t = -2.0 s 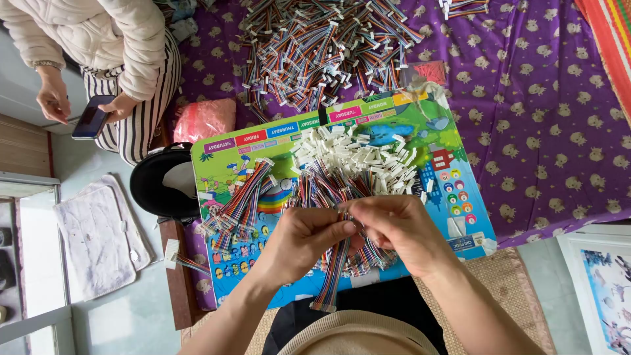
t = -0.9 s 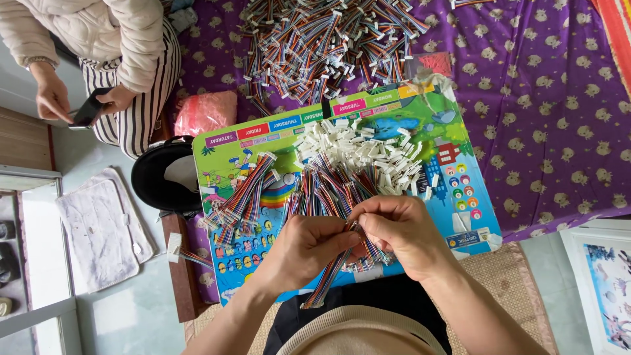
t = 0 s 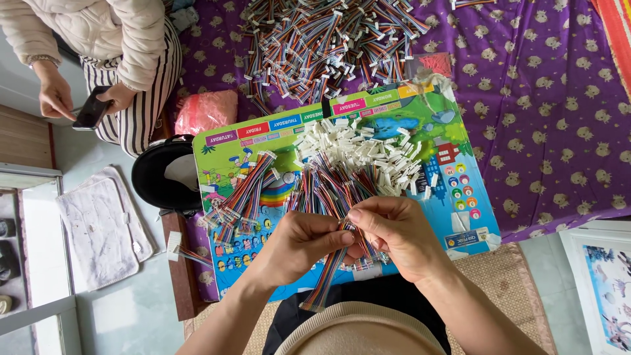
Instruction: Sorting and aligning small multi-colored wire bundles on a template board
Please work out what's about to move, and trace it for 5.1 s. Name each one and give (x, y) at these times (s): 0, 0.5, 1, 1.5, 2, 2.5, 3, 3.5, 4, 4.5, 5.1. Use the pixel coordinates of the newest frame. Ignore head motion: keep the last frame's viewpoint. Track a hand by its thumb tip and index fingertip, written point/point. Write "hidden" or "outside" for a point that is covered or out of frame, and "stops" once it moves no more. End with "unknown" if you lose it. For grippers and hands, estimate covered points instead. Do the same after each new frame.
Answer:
multi-colored wire bundle: (330, 266) (330, 266) (327, 270) (317, 245) (312, 259) (311, 261) (300, 262) (297, 260) (295, 258) (298, 260) (304, 262)
small white plastic connector: hidden hidden hidden hidden (356, 214) (357, 235) (356, 234) (353, 234) stops
left hand: (363, 235)/(337, 264) (363, 236)/(342, 263) (364, 239)/(349, 264) (344, 224)/(348, 241) (345, 236)/(350, 239) (352, 248)/(357, 248) (347, 254)/(351, 254) (344, 250)/(349, 252) (344, 250)/(346, 254) (345, 250)/(340, 261) (347, 248)/(340, 262)
right hand: (353, 213)/(348, 214) (356, 215)/(347, 221) (344, 226)/(337, 222) (362, 201)/(360, 235) (364, 226)/(347, 199) (357, 241)/(345, 229) (366, 239)/(354, 228) (362, 238)/(352, 228) (354, 241)/(350, 234) stops

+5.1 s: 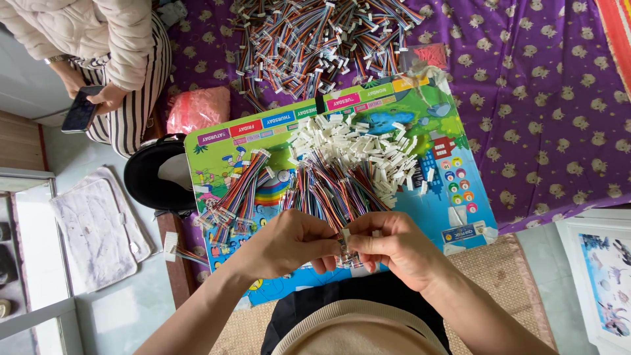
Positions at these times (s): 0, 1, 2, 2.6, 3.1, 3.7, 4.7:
multi-colored wire bundle: (299, 265) hidden (330, 234) (249, 176) (243, 186) hidden hidden
multi-colored wire bundle: hidden hidden hidden hidden (381, 193) (341, 201) (329, 217)
small white plastic connector: (346, 238) (347, 229) (340, 228) (263, 152) (260, 151) hidden hidden
left hand: (343, 249)/(336, 262) (338, 237)/(328, 259) (331, 235)/(324, 251) (246, 189)/(247, 185) (339, 222)/(349, 220) (345, 218)/(361, 226) (329, 190)/(339, 198)
right hand: (349, 243)/(345, 237) (346, 237)/(345, 232) (343, 236)/(341, 229) (396, 213)/(400, 208) (401, 210)/(400, 216) (359, 233)/(349, 248) (356, 255)/(369, 272)

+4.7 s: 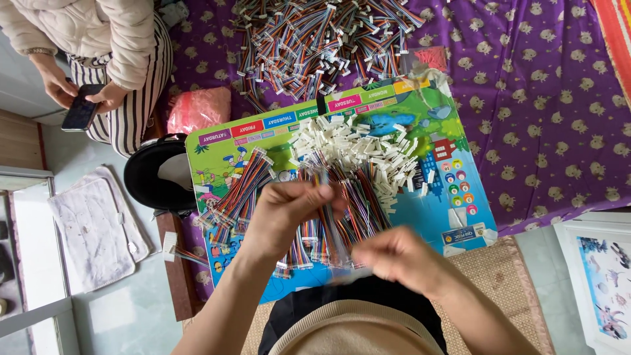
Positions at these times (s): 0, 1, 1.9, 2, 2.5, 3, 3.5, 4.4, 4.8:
multi-colored wire bundle: (330, 219) (328, 260) (329, 261) (327, 261) (328, 272) (315, 276) (308, 256) (305, 265) (295, 270)
left hand: (331, 192)/(341, 200) (364, 233)/(339, 258) (355, 228)/(329, 259) (354, 230)/(339, 258) (361, 236)/(338, 266) (352, 236)/(350, 252) (340, 219)/(345, 228) (340, 243)/(346, 251) (342, 259)/(345, 261)
right hand: (357, 258)/(370, 275) (347, 202)/(348, 220) (345, 196)/(360, 233) (353, 196)/(357, 228) (338, 210)/(338, 232) (333, 216)/(332, 222) (345, 203)/(337, 213) (346, 245)/(336, 241) (355, 239)/(344, 236)

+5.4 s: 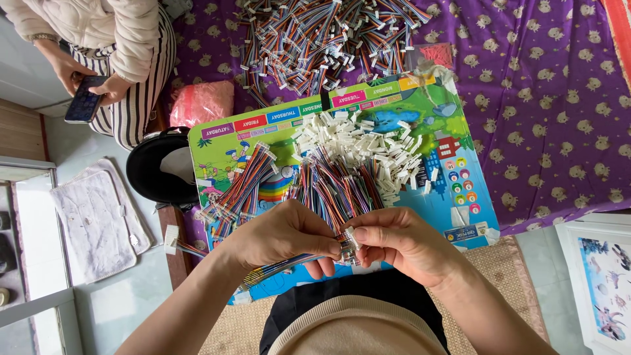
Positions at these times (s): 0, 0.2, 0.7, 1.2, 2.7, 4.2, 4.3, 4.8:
multi-colored wire bundle: (293, 261) (291, 262) (290, 263) (295, 265) (287, 266) (263, 191) (255, 188) (276, 196)
small white plastic connector: (352, 236) (352, 236) (351, 241) (349, 244) (346, 241) (277, 172) (273, 170) (291, 163)
left hand: (341, 252)/(344, 255) (339, 252)/(342, 254) (341, 253)/(344, 256) (340, 257)/(343, 259) (340, 252)/(339, 258) (276, 185)/(280, 194) (268, 176)/(267, 172) (362, 242)/(360, 232)
right hand: (359, 235)/(346, 228) (357, 239)/(345, 229) (356, 241)/(344, 234) (356, 244)/(344, 233) (348, 242)/(345, 239) (395, 199)/(395, 205) (392, 218)/(397, 232) (387, 233)/(405, 227)

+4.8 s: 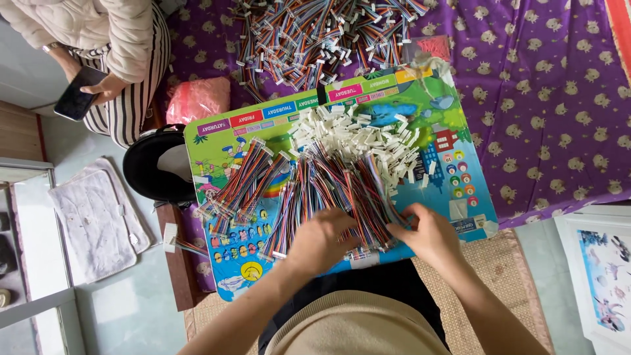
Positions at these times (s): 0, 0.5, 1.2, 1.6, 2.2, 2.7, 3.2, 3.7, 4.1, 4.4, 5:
multi-colored wire bundle: (385, 197) (364, 246) (333, 193) (330, 188) (332, 180) (321, 191) (324, 192) (344, 246) (341, 249) (339, 251) (328, 258)
left hand: (359, 236)/(357, 226) (380, 252)/(378, 233) (351, 222)/(336, 231) (350, 221)/(350, 225) (352, 220)/(370, 223) (324, 190)/(336, 189) (312, 169)/(324, 172) (371, 210)/(352, 235) (370, 215)/(344, 244) (371, 223)/(346, 250) (363, 227)/(340, 251)
right hand: (384, 227)/(402, 220) (383, 232)/(393, 241) (353, 242)/(346, 250) (363, 231)/(355, 249) (354, 224)/(350, 236) (347, 236)/(370, 257) (350, 237)/(377, 257) (372, 181)/(380, 220) (355, 194)/(351, 205) (354, 194)/(349, 207) (350, 198)/(355, 226)

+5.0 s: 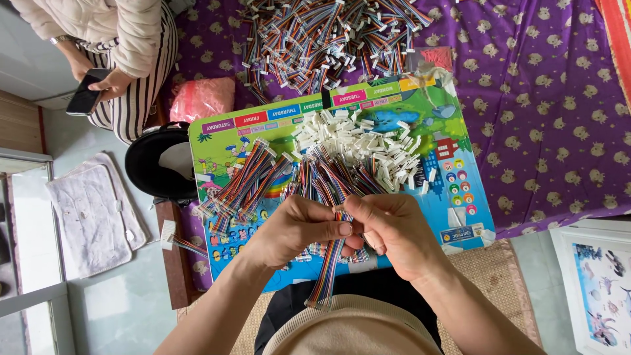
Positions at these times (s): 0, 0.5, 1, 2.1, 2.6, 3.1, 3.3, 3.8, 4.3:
multi-colored wire bundle: (330, 259) (326, 231) (310, 253) (298, 258) (293, 256) (290, 256) stops
small white plastic connector: hidden hidden (350, 216) (358, 234) (354, 236) (352, 239) stops
left hand: (367, 230)/(343, 252) (348, 212)/(351, 223) (345, 227)/(349, 231) (344, 250)/(348, 252) stops
right hand: (353, 202)/(357, 229) (355, 194)/(351, 207) (359, 220)/(350, 204) (365, 238)/(353, 228) (361, 238)/(348, 228) (358, 241)/(346, 233) (357, 244)/(347, 233) (354, 244)/(346, 235) (349, 245)/(344, 236)

